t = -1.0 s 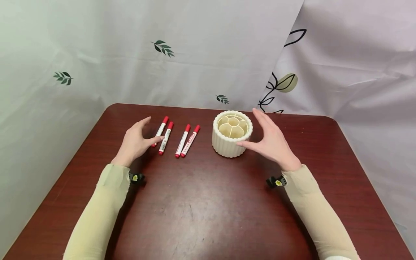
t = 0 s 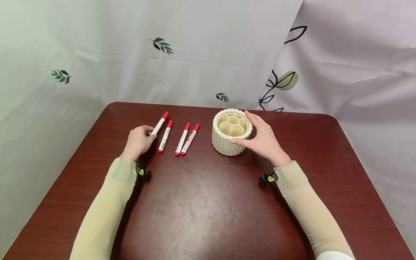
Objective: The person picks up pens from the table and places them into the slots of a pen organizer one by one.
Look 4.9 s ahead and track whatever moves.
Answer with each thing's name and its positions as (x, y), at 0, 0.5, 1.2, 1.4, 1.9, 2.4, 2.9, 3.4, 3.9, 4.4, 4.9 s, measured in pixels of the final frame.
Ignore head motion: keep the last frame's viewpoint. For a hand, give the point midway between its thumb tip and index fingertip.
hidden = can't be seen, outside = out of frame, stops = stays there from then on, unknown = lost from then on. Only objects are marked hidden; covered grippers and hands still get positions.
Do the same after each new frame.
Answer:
white marker with red cap: (158, 126) (157, 112) (177, 106) (184, 107) (208, 103) (216, 113) (219, 117) (224, 111) stops
left hand: (149, 132) (147, 120) (162, 102) (170, 96) (195, 90) (210, 101) (218, 110) (208, 110) (176, 112) (163, 126) (160, 139)

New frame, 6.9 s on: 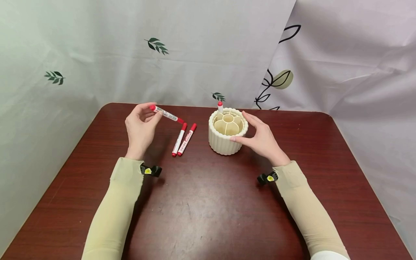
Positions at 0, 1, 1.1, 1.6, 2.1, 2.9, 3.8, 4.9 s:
white marker with red cap: (167, 115) (190, 105) (192, 104) (204, 105) (210, 114) (212, 118) (218, 107) (218, 107)
left hand: (154, 107) (177, 95) (179, 94) (195, 95) (208, 108) (211, 115) (181, 121) (172, 141)

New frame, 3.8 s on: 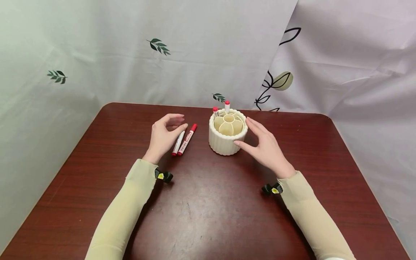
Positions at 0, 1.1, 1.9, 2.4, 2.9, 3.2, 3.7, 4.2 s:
white marker with red cap: (179, 142) (180, 139) (181, 135) (179, 125) (178, 114) (178, 106) (183, 103) (190, 101)
left hand: (182, 121) (173, 141) (170, 145) (167, 133) (166, 121) (166, 114) (168, 104) (175, 93)
right hand: (239, 131) (234, 124) stops

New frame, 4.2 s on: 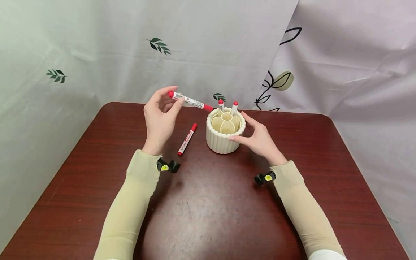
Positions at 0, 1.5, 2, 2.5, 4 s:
white marker with red cap: (190, 101) (212, 115) (212, 114) (218, 112) (218, 112)
left hand: (175, 92) (211, 111) (207, 112) (189, 122) (180, 147)

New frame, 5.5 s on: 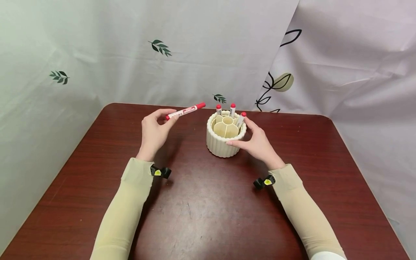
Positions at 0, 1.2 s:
white marker with red cap: (185, 111) (208, 115)
left hand: (172, 112) (200, 106)

